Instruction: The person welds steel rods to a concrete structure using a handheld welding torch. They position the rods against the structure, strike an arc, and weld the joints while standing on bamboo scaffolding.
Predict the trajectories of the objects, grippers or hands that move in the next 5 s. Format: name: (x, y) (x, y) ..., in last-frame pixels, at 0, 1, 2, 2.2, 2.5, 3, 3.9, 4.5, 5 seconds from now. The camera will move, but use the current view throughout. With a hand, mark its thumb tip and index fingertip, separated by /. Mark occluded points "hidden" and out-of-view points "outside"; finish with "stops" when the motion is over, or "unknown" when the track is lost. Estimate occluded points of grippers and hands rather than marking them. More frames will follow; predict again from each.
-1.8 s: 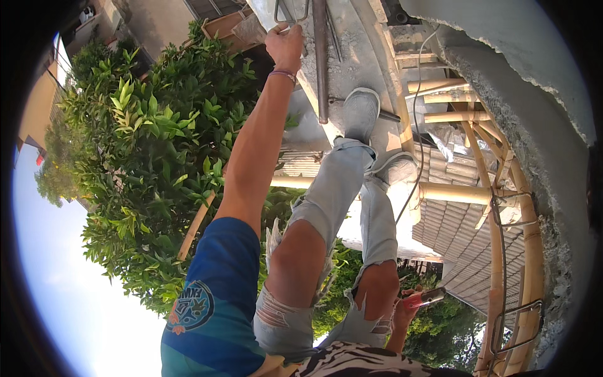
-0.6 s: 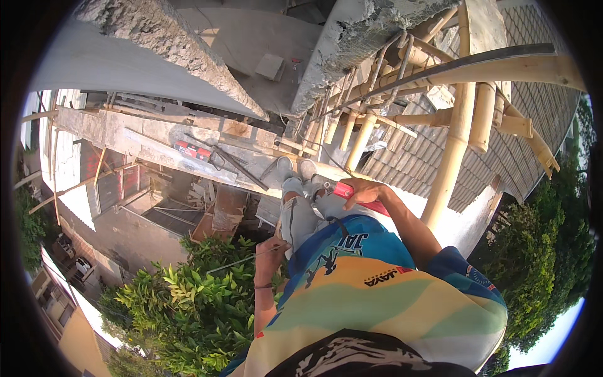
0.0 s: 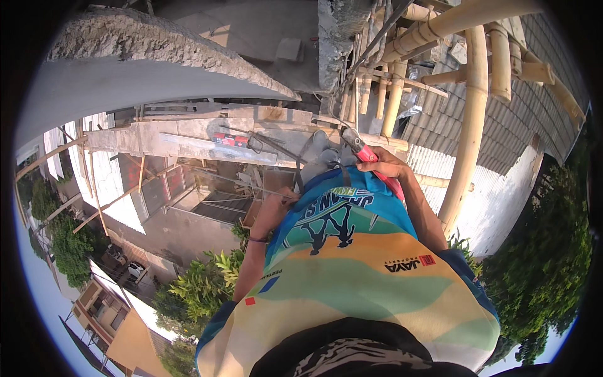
red welding electrode holder: (369, 158) (348, 170) (406, 126) (407, 124) (406, 123) (408, 125) (411, 128) (407, 131) (395, 146)
thin grey welding electrode: (250, 184) (268, 168) (322, 135) (325, 133) (332, 130) (339, 128) (348, 131) (338, 121) (356, 138)
left hand: (295, 201)/(296, 199) (307, 168)/(312, 163) (344, 151)/(325, 139) (350, 152)/(331, 139) (364, 143)/(345, 132) (377, 140)/(355, 128) (374, 140)/(354, 126) (326, 198)/(323, 200) (324, 189)/(322, 192)
right hand: (358, 169)/(356, 155) (361, 190)/(331, 174) (390, 129)/(382, 114) (391, 126)/(386, 116) (390, 125)/(386, 114) (394, 128)/(387, 114) (400, 129)/(388, 111) (391, 134)/(393, 113) (383, 149)/(388, 132)

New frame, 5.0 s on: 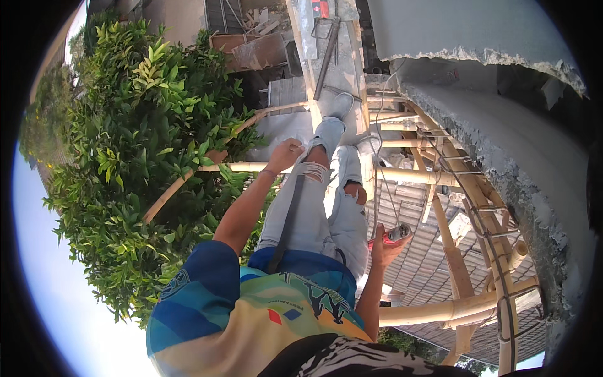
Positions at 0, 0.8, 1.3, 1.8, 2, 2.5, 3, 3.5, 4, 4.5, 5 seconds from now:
red welding electrode holder: (388, 238) (386, 227) (381, 233) (376, 282) (383, 289) (404, 300) (412, 323) (400, 340) (377, 340) (379, 338) (380, 334)
thin grey welding electrode: (385, 184) (386, 184) (373, 185) (406, 237) (422, 258) (457, 284) (471, 314) (451, 364) hidden hidden hidden
rusty steel pipe: (328, 58) (322, 75) (319, 73) (295, 136) (297, 186) (379, 278) (469, 352) (460, 363) (448, 375) (442, 365) (454, 356)
left hand: (303, 149)/(297, 145) (321, 72)/(313, 69) (316, 88)/(306, 89) (256, 165)/(252, 159) (237, 199)/(235, 187) (281, 260)/(279, 251) (396, 347)/(394, 324) (453, 358)/(450, 343) (434, 366)/(439, 349) (432, 355)/(430, 338) (449, 354)/(445, 340)
right hand: (381, 225)/(401, 225) (376, 218)/(385, 221) (375, 222)/(387, 226) (375, 273)/(387, 276) (386, 281)/(394, 285) (412, 296)/(417, 299) (424, 324)/(428, 320) (407, 349)/(413, 344) (382, 353)/(383, 345) (386, 350)/(388, 343) (386, 349)/(387, 341)

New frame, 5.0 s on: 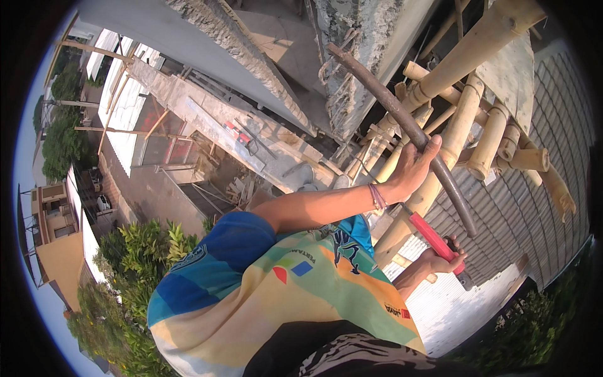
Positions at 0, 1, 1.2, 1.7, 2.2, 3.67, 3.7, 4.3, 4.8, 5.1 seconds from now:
red welding electrode holder: (443, 250) (443, 251) (446, 253) (440, 255) (431, 235) (410, 202) (411, 200) (421, 161) (429, 150) (430, 150)
thin grey welding electrode: hidden hidden hidden hidden (480, 180) (438, 158) (438, 154) (389, 99) (382, 83) (383, 87)
rusty steel pipe: (410, 127) (428, 65) stops
left hand: (438, 141)/(438, 153) (463, 63)/(458, 63) (465, 62)/(461, 64) (474, 73)/(439, 43) (482, 69)/(461, 40) (483, 76)/(464, 44) (483, 77)/(464, 44) (482, 71)/(463, 41) stops
right hand: (467, 255)/(460, 249) (465, 253)/(462, 247) (468, 258)/(467, 251) (459, 255)/(462, 248) (443, 222)/(447, 221) (412, 187)/(413, 194) (411, 183)/(413, 190) (401, 152)/(401, 148) (393, 145)/(392, 142) (393, 144)/(393, 142)

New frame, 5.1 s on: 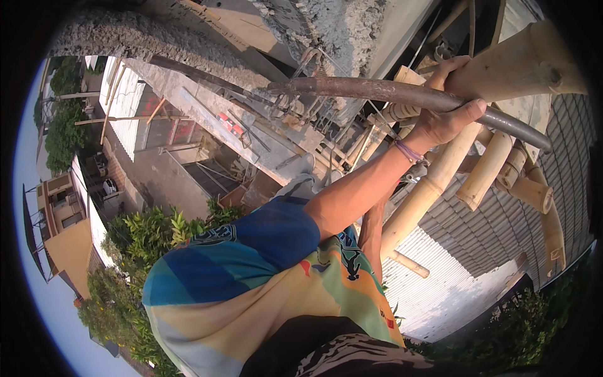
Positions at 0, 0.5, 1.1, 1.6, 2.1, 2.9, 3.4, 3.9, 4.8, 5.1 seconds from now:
red welding electrode holder: (415, 174) (415, 175) (415, 174) (411, 179) (413, 177) (413, 175) (412, 176) (391, 236) (452, 301) (463, 228)
thin grey welding electrode: (367, 98) (368, 99) (368, 99) (373, 101) (371, 98) (371, 99) (371, 101) (432, 174) (478, 154) (421, 94)
right hand: (373, 166)/(375, 160) (373, 167)/(375, 161) (374, 169)/(377, 164) (375, 168)/(378, 164) (375, 167)/(378, 163) (375, 166)/(379, 163) (376, 167)/(380, 163) (397, 223)/(401, 226) (444, 273)/(488, 267) (434, 205)/(477, 190)

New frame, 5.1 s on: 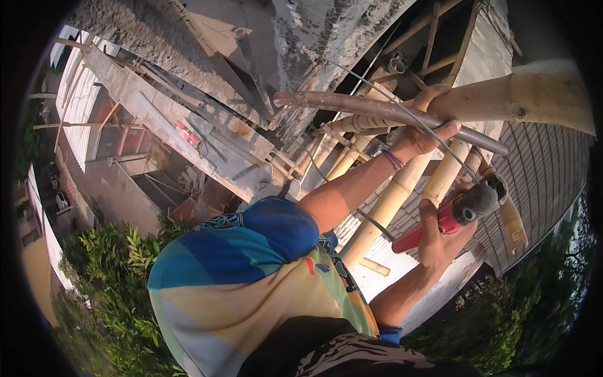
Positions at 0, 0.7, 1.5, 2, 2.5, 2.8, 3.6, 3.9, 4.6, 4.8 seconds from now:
red welding electrode holder: (448, 218) (447, 210) (442, 253) (433, 271) (428, 270) (435, 265) (440, 226) (437, 207) (436, 196) (436, 198)
thin grey welding electrode: (413, 115) (407, 113) (431, 139) (430, 164) (428, 167) (439, 163) (420, 129) (403, 111) (397, 108) (396, 108)
rusty steel pipe: (396, 112) (394, 114) (399, 107) (393, 133) (392, 130) (392, 117) (386, 112) (383, 114) stops
left hand: (457, 128)/(445, 87) (458, 129)/(445, 91) (450, 125)/(435, 108) (436, 169)/(425, 149) (434, 165)/(423, 146) (440, 143)/(427, 127) (442, 130)/(417, 85) (442, 132)/(426, 94) stops
right hand: (425, 202)/(454, 189) (424, 195)/(450, 181) (425, 238)/(455, 223) (419, 259)/(448, 244) (415, 257)/(445, 243) (423, 253)/(450, 239) (420, 214)/(447, 201) (415, 197)/(444, 180) (415, 188)/(440, 171) (413, 189)/(440, 172)

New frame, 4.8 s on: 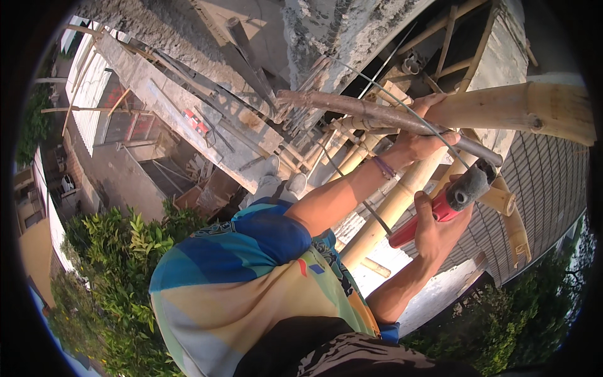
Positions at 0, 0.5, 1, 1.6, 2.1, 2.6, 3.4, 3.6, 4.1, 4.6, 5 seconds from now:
red welding electrode holder: (443, 205) (438, 202) (438, 201) (438, 199) (438, 198) (437, 196) (436, 192) (436, 192) (434, 221) (434, 211) (434, 202)
thin grey welding electrode: (407, 107) (405, 109) (405, 106) (407, 106) (406, 105) (406, 104) (403, 100) (403, 100) (402, 119) (403, 111) (399, 105)
right hand: (420, 195)/(449, 178) (415, 193)/(443, 176) (418, 189)/(446, 173) (420, 187)/(445, 171) (420, 186)/(448, 169) (419, 185)/(449, 167) (418, 184)/(445, 167) (418, 183)/(445, 167) (412, 208)/(439, 192) (414, 199)/(445, 183) (415, 193)/(447, 171)

